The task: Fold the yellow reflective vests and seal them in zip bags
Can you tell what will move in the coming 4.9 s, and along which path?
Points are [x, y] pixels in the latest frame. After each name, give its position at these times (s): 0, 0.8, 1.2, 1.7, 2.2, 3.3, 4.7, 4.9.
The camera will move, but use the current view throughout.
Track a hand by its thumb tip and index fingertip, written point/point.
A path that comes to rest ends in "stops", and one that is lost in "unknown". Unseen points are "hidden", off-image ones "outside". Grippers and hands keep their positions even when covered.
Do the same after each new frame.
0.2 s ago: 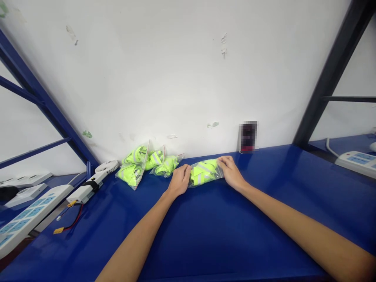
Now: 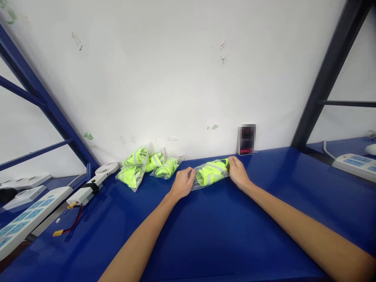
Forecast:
yellow reflective vest: [212, 172] [218, 157] stops
clear zip bag: [207, 175] [192, 170] [200, 168] [216, 166] [254, 168] [270, 175] stops
yellow reflective vest: [156, 161] [156, 161] [156, 161] [156, 161] [156, 159] [199, 173] [214, 179] [217, 176]
clear zip bag: [157, 159] [157, 159] [157, 159] [157, 159] [158, 158] [197, 171] [212, 183] [215, 182]
left hand: [194, 170]/[195, 177] [174, 162]/[172, 164] [178, 162]/[178, 168] [197, 178]/[199, 177] [164, 164]/[165, 164] [177, 164]/[178, 167] [209, 184]/[203, 192] [213, 189]/[208, 196]
right hand: [229, 157]/[227, 163] [230, 156]/[231, 149] [218, 170]/[213, 157] [214, 165]/[212, 154] [248, 156]/[252, 147] [209, 176]/[210, 160] [211, 179]/[218, 187] [207, 189]/[219, 188]

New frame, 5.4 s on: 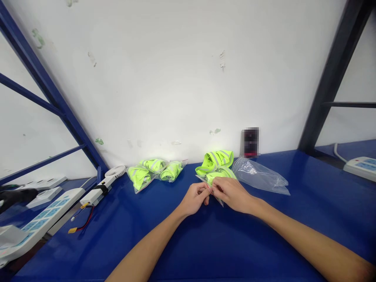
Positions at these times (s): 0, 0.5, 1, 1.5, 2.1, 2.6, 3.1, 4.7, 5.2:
yellow reflective vest: [218, 177] [215, 184] [213, 183] [209, 181] [210, 182] [231, 167] hidden [203, 160] [203, 160]
clear zip bag: [217, 182] [213, 186] [211, 185] [208, 182] [211, 183] [273, 169] [256, 168] [289, 198] [289, 198]
left hand: [212, 188]/[210, 197] [200, 192]/[192, 194] [203, 185]/[200, 192] [202, 187]/[205, 182] [204, 186]/[202, 176] [197, 165]/[192, 165] unknown
right hand: [212, 189]/[219, 195] [222, 172]/[227, 182] [223, 172]/[223, 171] [223, 173]/[222, 170] [229, 170]/[228, 171] [315, 157]/[311, 160] [279, 171]/[283, 170] [210, 191]/[202, 181] [177, 183]/[170, 170]

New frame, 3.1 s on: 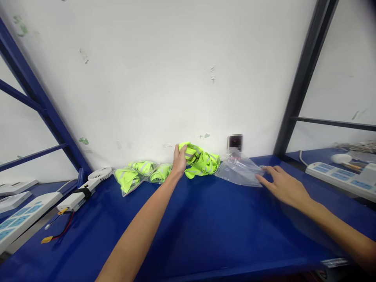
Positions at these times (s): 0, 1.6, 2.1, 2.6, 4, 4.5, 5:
clear zip bag: [240, 170] [263, 191] stops
yellow reflective vest: [160, 173] [160, 173] [160, 173] [168, 193] [183, 176] stops
clear zip bag: [160, 174] [160, 174] [160, 174] [169, 194] [184, 178] stops
right hand: [258, 172]/[261, 172] [200, 191]/[192, 182] [167, 184]/[161, 172] [183, 198]/[180, 200] [195, 189]/[194, 191] [216, 167]/[216, 166] [226, 169]/[228, 169]

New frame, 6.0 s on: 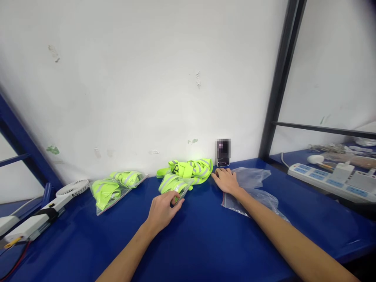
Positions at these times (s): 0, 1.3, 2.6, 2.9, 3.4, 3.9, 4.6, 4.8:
left hand: [182, 199]/[178, 200] [180, 198]/[179, 202] [180, 199]/[179, 207] [185, 207]/[184, 209] [180, 203]/[181, 201] stops
right hand: [213, 173]/[216, 177] [216, 173]/[221, 171] [181, 195]/[186, 200] [184, 198]/[188, 204] [182, 200]/[184, 204] stops

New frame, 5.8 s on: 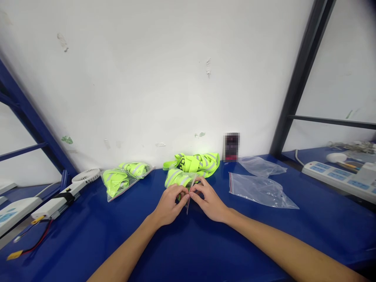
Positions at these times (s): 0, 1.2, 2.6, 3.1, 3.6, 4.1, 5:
yellow reflective vest: [179, 179] [179, 178] [190, 183] [187, 184] [186, 185] [180, 177] [168, 174]
clear zip bag: [180, 183] [181, 181] [183, 181] [186, 185] [186, 185] [197, 176] [252, 180]
left hand: [189, 195]/[189, 197] [186, 193]/[185, 201] [168, 177]/[166, 175] [178, 187]/[178, 178] [181, 193]/[181, 179] [173, 183]/[175, 177] [151, 174]/[149, 166]
right hand: [191, 192]/[191, 197] [191, 195]/[192, 200] [200, 175]/[202, 172] [202, 178]/[201, 178] [202, 180]/[200, 179] [211, 167]/[210, 163] [244, 174]/[240, 169]

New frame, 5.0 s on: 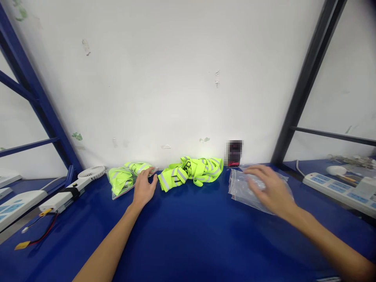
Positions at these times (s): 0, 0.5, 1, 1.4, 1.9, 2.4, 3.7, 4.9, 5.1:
clear zip bag: [256, 186] [263, 193] stops
yellow reflective vest: [137, 168] [139, 168] [158, 181] [182, 198] [179, 200] [181, 202] [179, 196] [182, 172] [159, 171]
clear zip bag: [139, 168] [141, 169] [159, 182] [181, 199] [180, 202] [183, 205] [179, 198] [234, 184] [277, 179]
left hand: [157, 175]/[154, 167] [148, 174]/[149, 175] unknown
right hand: [248, 180]/[244, 175] [193, 209]/[192, 213] [194, 208]/[193, 213] [195, 197]/[196, 206] [196, 196]/[197, 206] [195, 200]/[197, 206] [197, 195]/[190, 187] [261, 165]/[255, 163] [281, 159]/[277, 160]

